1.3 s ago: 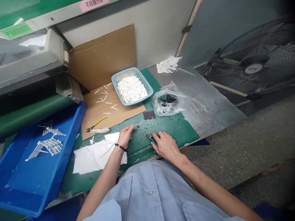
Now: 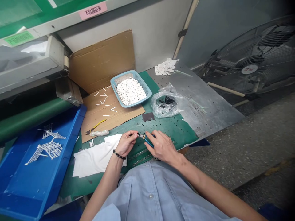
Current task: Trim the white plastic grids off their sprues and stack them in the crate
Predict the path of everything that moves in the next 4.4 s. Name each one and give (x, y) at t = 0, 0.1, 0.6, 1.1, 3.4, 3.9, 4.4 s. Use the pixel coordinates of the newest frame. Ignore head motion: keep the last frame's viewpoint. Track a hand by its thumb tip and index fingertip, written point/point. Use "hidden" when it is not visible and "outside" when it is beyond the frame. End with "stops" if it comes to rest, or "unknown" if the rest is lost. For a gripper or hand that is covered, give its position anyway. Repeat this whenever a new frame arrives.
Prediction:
white plastic grid: hidden hidden hidden hidden (58, 133) (58, 133) (50, 134)
white plastic grid: (36, 155) (36, 155) (36, 155) (36, 155) (59, 150) (26, 187) (26, 187)
white plastic grid: (53, 149) (53, 149) (53, 149) (53, 149) (55, 142) (30, 161) (30, 161)
left hand: (138, 135)/(138, 133) (138, 135)/(138, 133) (138, 136)/(138, 135) (137, 136)/(138, 134) (58, 143)/(56, 132) (48, 150)/(47, 145) (52, 138)/(50, 134)

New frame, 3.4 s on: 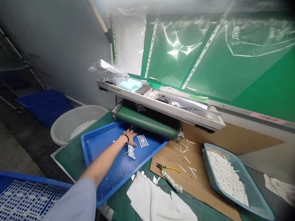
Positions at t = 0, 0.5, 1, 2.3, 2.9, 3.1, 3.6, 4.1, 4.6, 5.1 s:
yellow cutters with wrapped handle: (169, 174) (169, 174) (169, 174) (169, 174) (169, 174) (169, 174) (166, 171) outside (162, 217) (160, 216)
white cloth: (157, 201) (157, 201) (157, 201) (165, 215) (160, 213) (162, 216) (166, 213) stops
white plastic grid: (143, 141) (143, 141) (144, 139) (158, 211) (150, 192) (153, 196) (156, 206) stops
white plastic grid: (131, 152) (102, 156) stops
white plastic grid: (130, 140) (112, 138) stops
left hand: (137, 147)/(137, 135) (134, 148)/(133, 141) (145, 144)/(143, 139) outside/(165, 196) (146, 185)/(150, 182) (149, 191)/(148, 181) outside/(156, 189) outside/(153, 187) stops

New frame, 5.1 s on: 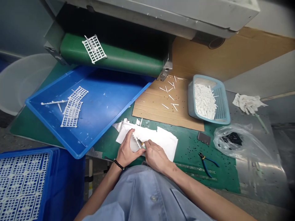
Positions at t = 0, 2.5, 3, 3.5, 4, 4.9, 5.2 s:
yellow cutters with wrapped handle: (143, 145) hidden (152, 146) (176, 161) (155, 150) (142, 147) (142, 147)
white plastic grid: (137, 142) outside hidden hidden hidden hidden hidden
white plastic grid: (70, 118) (70, 118) (67, 116) (43, 117) (137, 147) (135, 144) (136, 143)
left hand: (142, 149)/(133, 130) outside (64, 129)/(58, 123) (25, 126)/(31, 122) (133, 143)/(140, 141) (143, 152)/(133, 131) (143, 152)/(134, 131)

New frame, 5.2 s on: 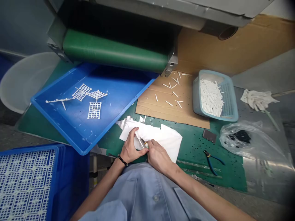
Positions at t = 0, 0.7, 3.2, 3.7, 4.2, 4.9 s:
yellow cutters with wrapped handle: (146, 144) (146, 144) hidden (138, 125) (182, 154) (161, 149)
white plastic grid: (139, 141) (139, 141) outside hidden hidden hidden
white plastic grid: (94, 110) (94, 110) (94, 110) (94, 110) (92, 110) (143, 142)
left hand: (147, 149)/(137, 129) (147, 149)/(138, 128) outside (34, 158)/(36, 146) (88, 119)/(87, 117) (138, 140)/(145, 134)

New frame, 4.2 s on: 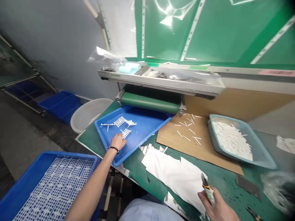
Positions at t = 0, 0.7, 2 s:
yellow cutters with wrapped handle: (208, 191) (183, 177) (169, 174)
white plastic grid: (125, 133) (164, 169) (162, 169)
left hand: (124, 139)/(122, 137) (161, 162)/(167, 159) (169, 176)/(159, 152)
right hand: (201, 190)/(204, 191) (185, 184)/(182, 181) (175, 183)/(170, 178)

